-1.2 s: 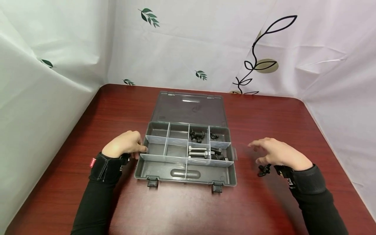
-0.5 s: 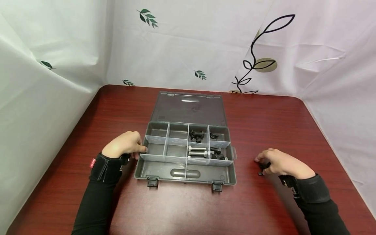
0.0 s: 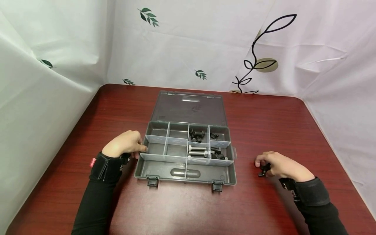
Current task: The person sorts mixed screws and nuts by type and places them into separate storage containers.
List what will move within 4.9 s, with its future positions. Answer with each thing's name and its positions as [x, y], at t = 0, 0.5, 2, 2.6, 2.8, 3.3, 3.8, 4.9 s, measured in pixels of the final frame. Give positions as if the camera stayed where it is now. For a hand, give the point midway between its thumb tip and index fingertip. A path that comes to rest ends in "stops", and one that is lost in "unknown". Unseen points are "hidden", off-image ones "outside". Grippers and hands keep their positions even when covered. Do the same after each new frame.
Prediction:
small black screw: [263, 173] [259, 170] [243, 141] [229, 135] [225, 133] [216, 136] stops
right hand: [267, 174] [264, 174] [249, 145] [235, 138] [230, 136] [225, 129] [230, 128] [260, 145]

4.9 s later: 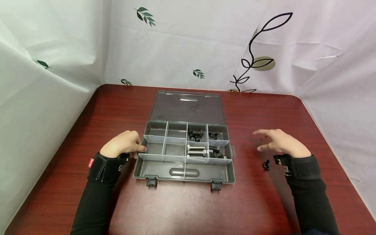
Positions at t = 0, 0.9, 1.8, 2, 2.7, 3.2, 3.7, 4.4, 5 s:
small black screw: [266, 165] [266, 165] [266, 165] [267, 165] [268, 168] [271, 166] [266, 155] [253, 141] [239, 132]
right hand: [258, 143] [263, 163] [266, 171] [267, 171] [269, 167] [270, 163] [265, 151] [253, 137] [240, 129]

